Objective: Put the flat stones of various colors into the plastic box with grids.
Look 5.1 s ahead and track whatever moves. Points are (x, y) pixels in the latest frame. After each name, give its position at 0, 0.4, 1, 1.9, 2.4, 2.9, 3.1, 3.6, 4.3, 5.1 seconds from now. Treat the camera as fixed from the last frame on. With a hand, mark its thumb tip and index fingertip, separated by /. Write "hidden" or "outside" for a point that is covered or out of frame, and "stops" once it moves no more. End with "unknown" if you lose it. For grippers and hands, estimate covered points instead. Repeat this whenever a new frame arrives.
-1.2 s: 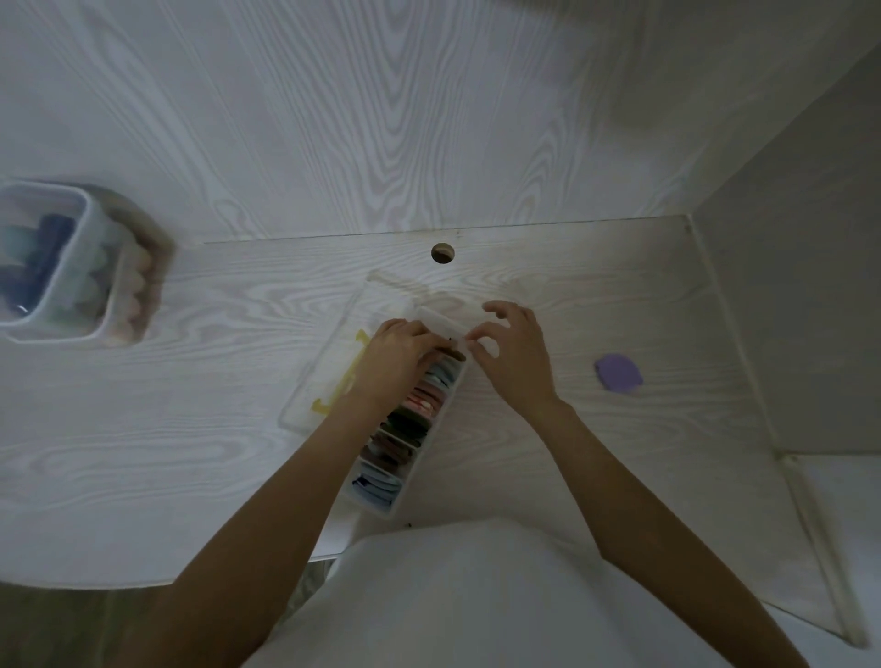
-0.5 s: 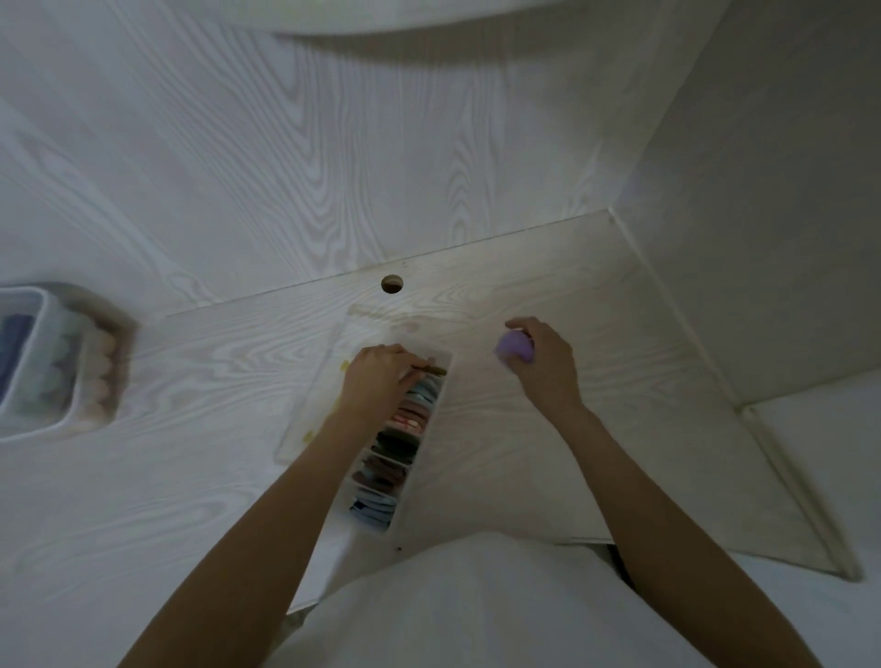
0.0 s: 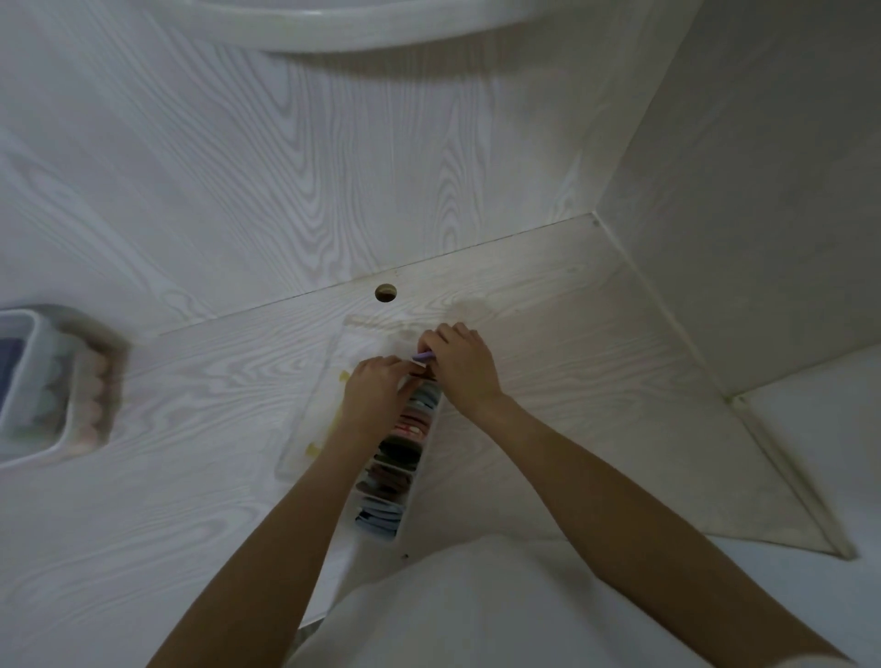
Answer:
purple flat stone: (424, 357) (415, 363) hidden hidden hidden (470, 397) hidden hidden hidden hidden
clear compartment box with yellow handle: (402, 443) (402, 443) (402, 443) (393, 439) (388, 427) (406, 402) (404, 405) (399, 405) (455, 365) (586, 250)
left hand: (413, 387)/(418, 378) (416, 379)/(419, 372) (411, 376)/(422, 364) (308, 390)/(298, 386) (320, 356)/(327, 337) (412, 410)/(403, 383) (398, 416)/(391, 391) (380, 410)/(350, 368) (375, 387)/(361, 360) (514, 275)/(498, 260)
right hand: (420, 353)/(431, 362) (423, 363)/(434, 367) (430, 350)/(428, 351) (403, 353)/(407, 351) (445, 368)/(434, 365) (478, 335)/(473, 310) (439, 404)/(424, 358) (439, 416)/(421, 370) (507, 380)/(542, 343) (621, 309)/(630, 266)

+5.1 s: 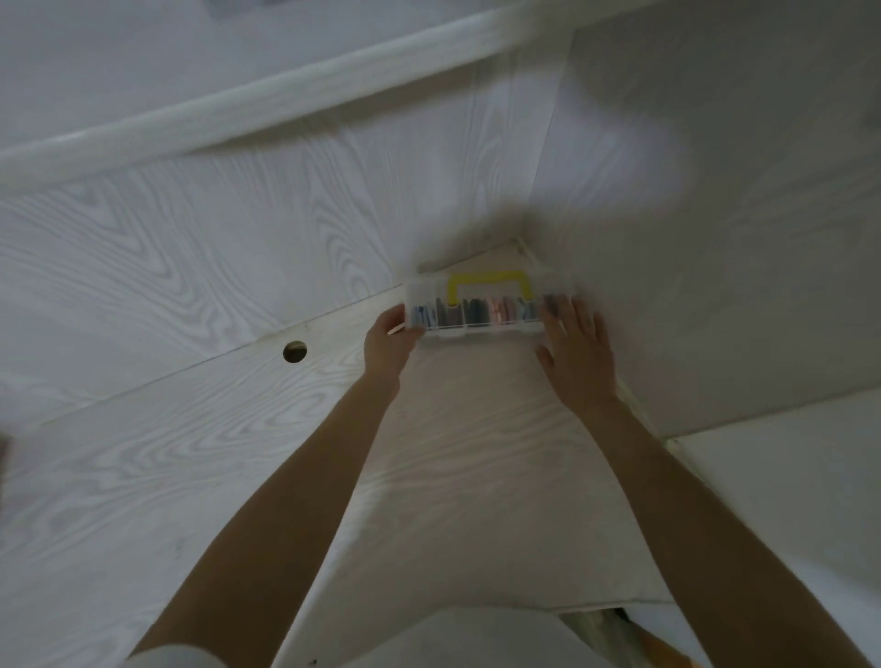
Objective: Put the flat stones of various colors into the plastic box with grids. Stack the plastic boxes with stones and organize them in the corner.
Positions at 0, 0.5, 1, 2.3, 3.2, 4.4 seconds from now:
clear compartment box with yellow handle: (489, 303) (523, 298) (531, 280) hidden (547, 278) (547, 278)
stacked plastic tubs of round stones: hidden hidden hidden outside (38, 521) (445, 283)
left hand: (422, 329)/(408, 310) (496, 297)/(471, 274) (493, 310)/(486, 291) outside (16, 553)/(28, 530) (400, 294)/(401, 302)
right hand: (543, 353)/(548, 306) (554, 364)/(563, 338) (532, 345)/(553, 324) outside (146, 485)/(167, 468) (501, 283)/(482, 311)

